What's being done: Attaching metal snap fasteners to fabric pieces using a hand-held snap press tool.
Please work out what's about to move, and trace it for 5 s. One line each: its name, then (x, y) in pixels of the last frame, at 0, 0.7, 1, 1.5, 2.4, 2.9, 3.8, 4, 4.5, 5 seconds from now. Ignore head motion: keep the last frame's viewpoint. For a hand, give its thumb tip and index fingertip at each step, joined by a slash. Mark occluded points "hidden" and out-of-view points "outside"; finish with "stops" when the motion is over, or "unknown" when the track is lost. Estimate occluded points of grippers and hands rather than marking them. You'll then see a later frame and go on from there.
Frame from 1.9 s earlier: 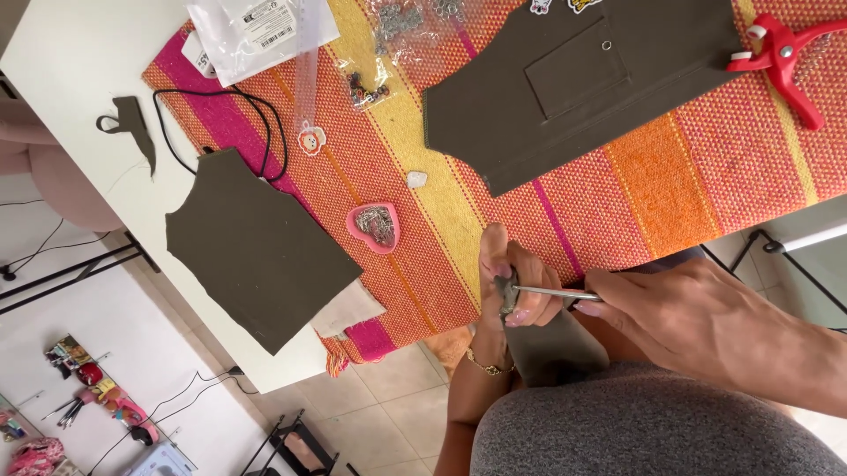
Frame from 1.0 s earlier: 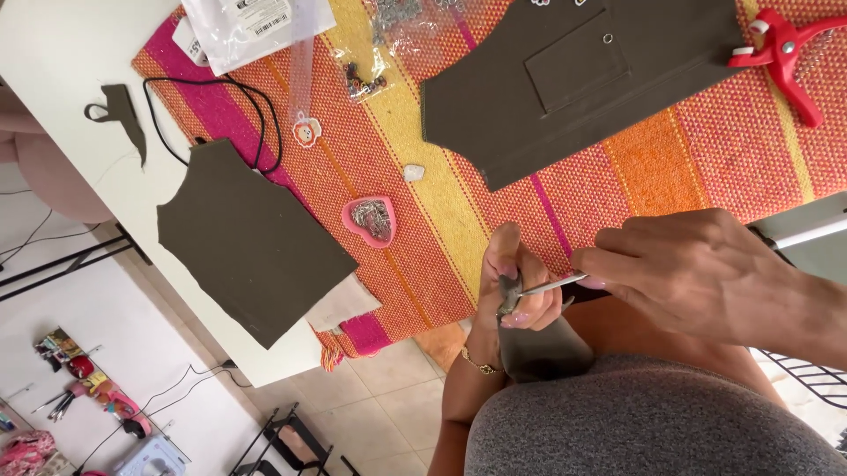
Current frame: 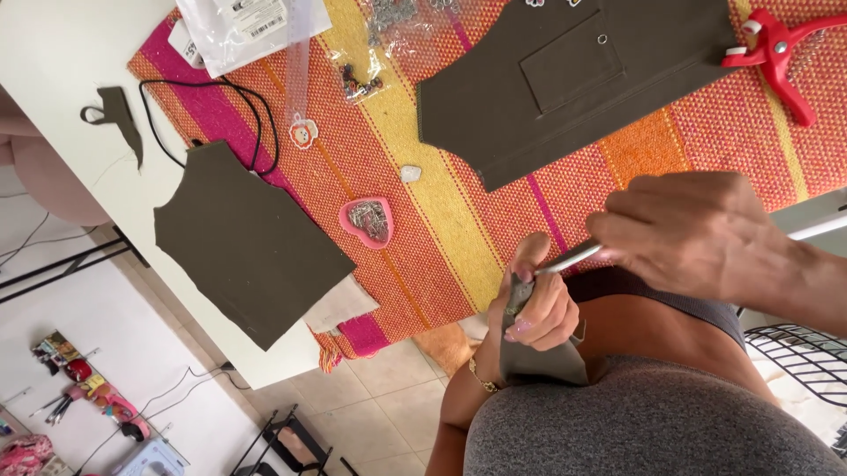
small olive fabric piece: (535, 354) (529, 358) (532, 361) (527, 353) (532, 353) (534, 357) (530, 326) (531, 317) (482, 267) (467, 265)
small silver scissors: (589, 250) (571, 257) (573, 255) (566, 261) (591, 219) (595, 213) (610, 277) (613, 281) (611, 297) (616, 300)
left hand: (517, 317)/(524, 282) (497, 333)/(526, 275) (493, 324)/(518, 289) (505, 293)/(524, 269) (537, 288)/(553, 255) (544, 290)/(546, 259) (521, 288)/(508, 299) (541, 307)/(505, 302) (528, 321)/(534, 312) (544, 333)/(532, 332)
right hand: (598, 237)/(631, 247) (571, 265)/(606, 248) (571, 252)/(600, 233) (587, 222)/(553, 231) (539, 294)/(569, 263) (542, 292)/(576, 256) (552, 324)/(585, 300) (548, 328)/(581, 302) (550, 336)/(580, 318) (550, 341)/(577, 320)

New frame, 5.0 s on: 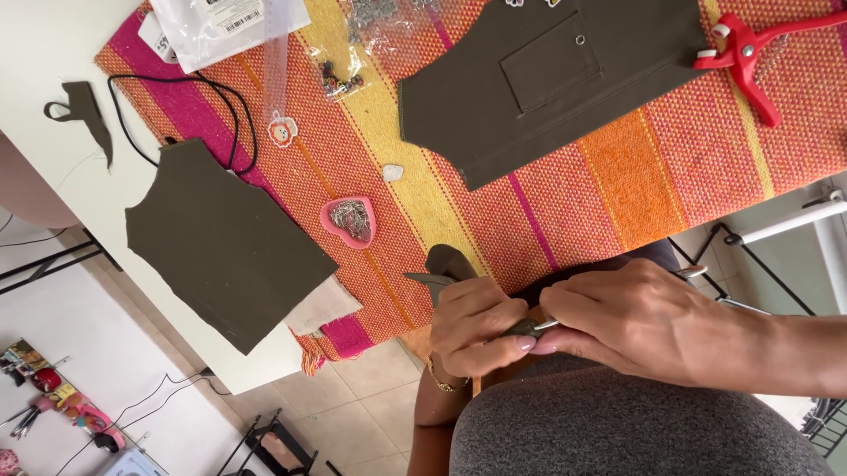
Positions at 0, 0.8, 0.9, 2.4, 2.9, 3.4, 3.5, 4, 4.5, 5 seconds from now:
small olive fabric piece: (457, 274) (426, 286) (427, 286) (432, 286) (431, 288) (478, 276) (483, 274) (501, 272) (482, 267) (434, 283)
small silver scissors: (602, 307) (629, 312) (629, 312) (643, 306) (642, 306) (613, 283) (610, 286) (605, 294) (587, 291) (581, 287)
left hand: (533, 340)/(521, 339) (531, 330)/(518, 336) (526, 332)/(520, 336) (535, 322)/(536, 322) (538, 316)/(531, 321) (525, 315)/(516, 323) (523, 319)/(516, 322) (528, 325)/(515, 323) (537, 334)/(522, 326) (526, 322)/(522, 327)
right hand: (539, 348)/(565, 326) (540, 348)/(576, 324) (540, 347)/(575, 322) (545, 328)/(590, 319) (549, 327)/(592, 318) (548, 336)/(572, 310) (543, 342)/(578, 317) (536, 350)/(569, 319) (552, 344)/(554, 323) (569, 324)/(575, 321)

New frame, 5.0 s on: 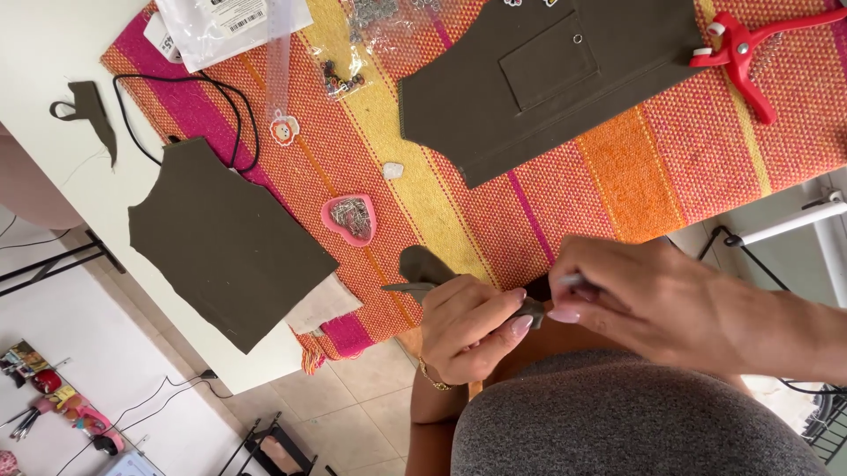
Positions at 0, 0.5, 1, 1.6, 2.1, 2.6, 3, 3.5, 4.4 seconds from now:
small olive fabric piece: (431, 275) (404, 294) (397, 297) (447, 270) (530, 252) (501, 241) (506, 239) (515, 250) (490, 261)
small silver scissors: (577, 280) (629, 299) (624, 305) (607, 274) (604, 294) (585, 274) (608, 287) (596, 308) (614, 293)
left hand: (522, 314)/(518, 319) (525, 325)/(505, 336) (517, 339)/(502, 351) (515, 322)/(527, 314) (532, 333)/(506, 312) (523, 292)/(513, 301) (513, 298)/(505, 308) (506, 308)/(502, 312) (517, 321)/(515, 312)
right hand: (565, 316)/(571, 314) (548, 333)/(588, 324) (554, 328)/(584, 327) (568, 303)/(579, 298) (520, 346)/(561, 286) (518, 289)/(535, 287) (545, 284)/(548, 295) (546, 303)/(534, 313) (624, 345)/(591, 308)

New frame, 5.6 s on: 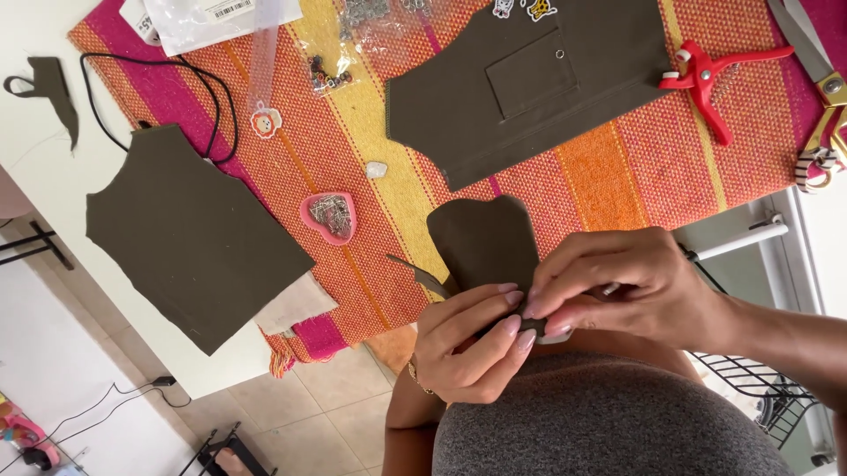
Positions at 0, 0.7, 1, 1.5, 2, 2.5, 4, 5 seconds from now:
small olive fabric piece: (487, 257) (506, 252) (512, 249) (540, 235) (556, 241) (564, 233) (504, 322) (509, 316)
small silver scissors: (614, 288) (609, 283) (612, 288) (614, 278) (615, 329) (599, 322) (558, 317) (596, 310)
left hand: (528, 327)/(523, 332) (531, 292)/(529, 305) (528, 292)/(515, 294) (538, 290)/(531, 292) (536, 314)/(529, 311) (521, 302)/(512, 311) (486, 326)/(476, 308) (498, 345)/(485, 328)
right hand: (551, 337)/(533, 311) (535, 303)/(529, 291) (530, 296)/(527, 284) (537, 308)/(531, 274) (537, 312)/(542, 302) (592, 351)/(534, 313) (523, 342)/(529, 338) (506, 361)/(541, 332)

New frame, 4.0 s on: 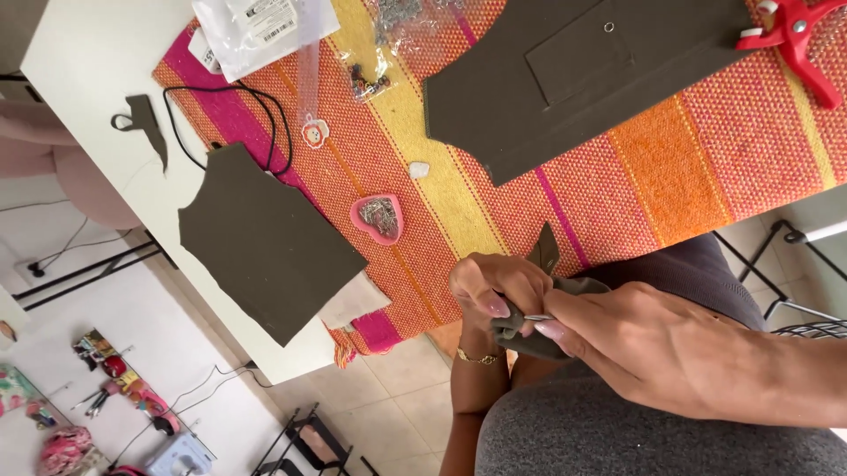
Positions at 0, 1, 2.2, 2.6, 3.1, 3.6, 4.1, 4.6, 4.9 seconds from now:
small olive fabric piece: (532, 324) (540, 316) (531, 278) (499, 267) (454, 270) (444, 270) (435, 274) (428, 274) (441, 269)
small silver scissors: (596, 317) (641, 310) (635, 309) (645, 315) (645, 320) (652, 325) stops
left hand: (515, 327)/(500, 310) (529, 346)/(514, 328) (532, 328)/(534, 328) (541, 335)/(537, 328) (535, 345)/(525, 335) (517, 344)/(512, 362) (525, 342)/(504, 368) (528, 331)/(520, 330) (525, 340)/(531, 346)
right hand: (558, 343)/(564, 339) (540, 362)/(579, 332) (572, 338)/(587, 338) (561, 357)/(590, 348) (561, 365)/(593, 353) (566, 358)/(607, 361) (558, 350)/(597, 360) (570, 347)/(605, 355) (562, 359)/(604, 359)

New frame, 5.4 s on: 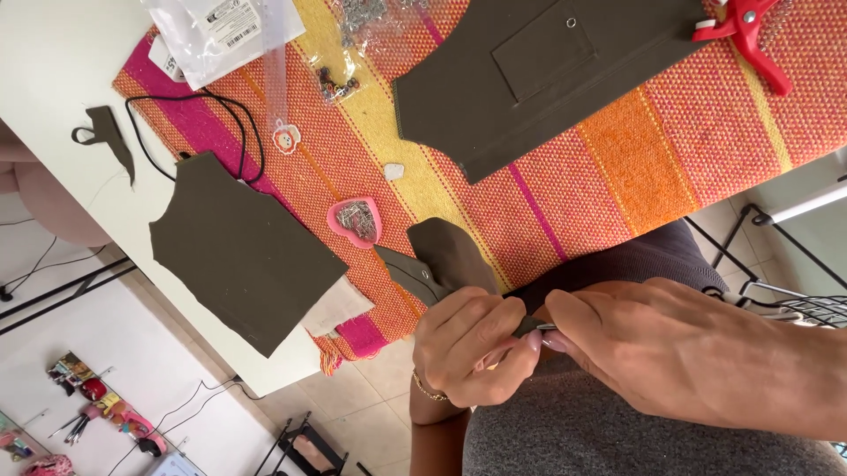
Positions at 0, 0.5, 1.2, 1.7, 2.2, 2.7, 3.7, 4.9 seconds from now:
small olive fabric piece: (442, 267) (446, 269) (449, 272) (450, 273) (461, 270) (476, 270) (485, 274) (447, 254)
small silver scissors: (642, 317) (642, 319) (643, 321) (644, 320) (649, 306) (668, 311) (687, 306) (647, 143)
left hand: (513, 328)/(535, 339) (510, 331)/(536, 345) (521, 338)/(538, 347) (522, 336)/(533, 346) (540, 324)/(535, 330) (539, 321)/(531, 321) (550, 320)/(541, 323) (485, 243)/(502, 239)
right hand: (559, 353)/(587, 345) (564, 354)/(590, 345) (563, 356)/(595, 350) (565, 351)/(598, 351) (587, 324)/(610, 330) (562, 332)/(613, 327) (608, 298)/(643, 321) (585, 139)/(588, 132)

